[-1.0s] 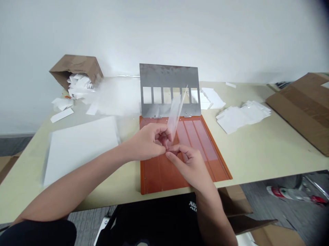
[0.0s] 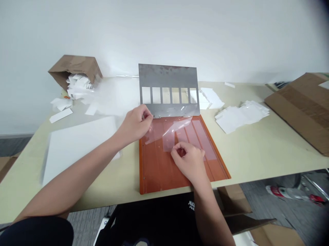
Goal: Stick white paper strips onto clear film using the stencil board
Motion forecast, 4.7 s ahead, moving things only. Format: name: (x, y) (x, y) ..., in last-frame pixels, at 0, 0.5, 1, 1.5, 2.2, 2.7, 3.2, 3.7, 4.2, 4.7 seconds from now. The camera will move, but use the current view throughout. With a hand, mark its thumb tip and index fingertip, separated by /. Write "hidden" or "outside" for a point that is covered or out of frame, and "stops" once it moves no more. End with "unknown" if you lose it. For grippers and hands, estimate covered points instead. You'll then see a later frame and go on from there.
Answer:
clear film backing sheet: (163, 127) (142, 128) (123, 117) (111, 108) hidden hidden hidden hidden hidden hidden
translucent film strip: (168, 137) (170, 141) (171, 149) (174, 148) (174, 143) (172, 139) stops
clear film backing sheet: (81, 148) (81, 148) (81, 148) (81, 148) (81, 148) (81, 148) (81, 148) (91, 143) (91, 140) hidden
left hand: (151, 119)/(149, 121) (135, 107)/(132, 104) (120, 99)/(119, 95) (87, 85)/(74, 70) (128, 112)/(108, 88) (130, 119)/(127, 111) (115, 130)/(115, 104) (106, 122)/(110, 107) (104, 113)/(105, 112) (137, 114)/(135, 117)
right hand: (176, 151)/(175, 154) (180, 161)/(180, 165) (187, 170)/(188, 175) (185, 170)/(177, 165) (175, 168)/(173, 159) (174, 164)/(175, 153) (173, 164)/(175, 152) (173, 165)/(174, 154) (173, 165)/(174, 153) (171, 160)/(172, 146)

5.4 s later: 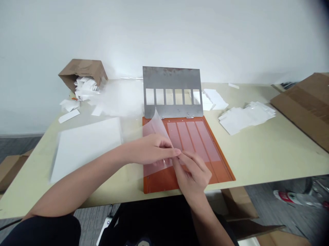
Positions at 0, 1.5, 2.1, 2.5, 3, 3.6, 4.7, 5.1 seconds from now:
clear film backing sheet: (156, 135) (158, 125) (161, 125) (161, 125) (163, 129) (166, 132) (133, 120) (136, 117)
translucent film strip: hidden hidden hidden hidden (177, 138) (178, 139) (165, 144) (165, 143)
left hand: (183, 155)/(171, 162) (177, 154)/(177, 160) (176, 155)/(174, 162) (176, 154)/(173, 160) (172, 146)/(165, 151) (162, 127)/(160, 134) (112, 93)/(116, 90) (110, 94)/(123, 90)
right hand: (179, 155)/(172, 153) (182, 161)/(178, 157) (180, 163)/(177, 162) (180, 158)/(178, 160) (186, 153)/(182, 155) (185, 150)/(182, 153) (178, 165)/(177, 166) (169, 163)/(167, 158)

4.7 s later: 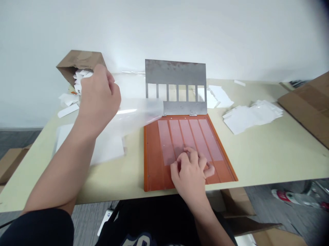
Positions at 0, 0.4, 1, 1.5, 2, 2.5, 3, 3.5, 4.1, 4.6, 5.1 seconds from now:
clear film backing sheet: (135, 116) (137, 114) (141, 118) (155, 130) (168, 129) (168, 125) stops
left hand: (111, 86)/(116, 84) (110, 87)/(124, 83) (121, 92)/(133, 97) (156, 127)/(160, 122) (172, 149)/(174, 136) (174, 151)/(175, 138) (176, 152)/(178, 141) (176, 154)/(177, 142) (175, 155)/(186, 144) (173, 155)/(187, 147) (173, 152)/(184, 141)
right hand: (179, 163)/(178, 164) (170, 162)/(168, 156) (167, 161)/(167, 155) (167, 160)/(169, 151) (171, 152)/(171, 155) (177, 153)/(177, 159) (174, 156)/(175, 158) (176, 155)/(176, 159) (173, 160)/(173, 160) stops

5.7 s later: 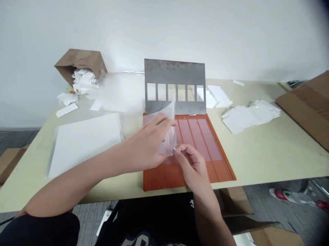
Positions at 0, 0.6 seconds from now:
clear film backing sheet: (166, 128) (169, 123)
left hand: (166, 151)/(178, 132) (158, 145)/(172, 125)

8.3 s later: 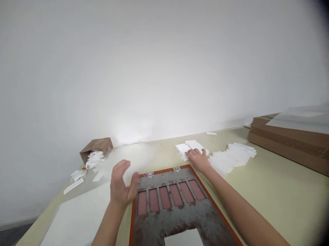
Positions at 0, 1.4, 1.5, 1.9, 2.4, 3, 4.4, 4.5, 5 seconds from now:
small stack of white paper strips: (186, 153) (170, 169) stops
left hand: (132, 171)/(128, 162) (154, 179)/(154, 171) (160, 176)/(160, 168) (165, 172)/(167, 168) stops
right hand: (191, 157)/(186, 154) (172, 167)/(172, 165) (170, 171)/(170, 168) (172, 170)/(169, 167) (175, 170)/(172, 170) (197, 176)/(196, 176) (197, 179)/(196, 179) stops

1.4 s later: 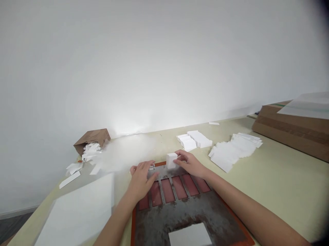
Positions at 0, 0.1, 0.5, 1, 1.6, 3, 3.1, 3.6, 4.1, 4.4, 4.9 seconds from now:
left hand: (155, 171)/(155, 163) (161, 168)/(161, 159) (167, 164)/(169, 159) (164, 163)/(167, 158) (164, 162)/(166, 157) (165, 162)/(167, 158) (165, 162)/(167, 158) (165, 162)/(167, 158) (166, 163)/(169, 160) (168, 166)/(169, 161) (166, 165)/(169, 163)
right hand: (175, 159)/(174, 156) (172, 162)/(172, 160) (175, 162)/(171, 159) (177, 161)/(175, 162) (201, 167)/(200, 167) (201, 171)/(200, 171) (201, 171)/(200, 171) (200, 171)/(199, 169) (181, 165)/(172, 158) (180, 165)/(172, 161) (184, 159)/(181, 158)

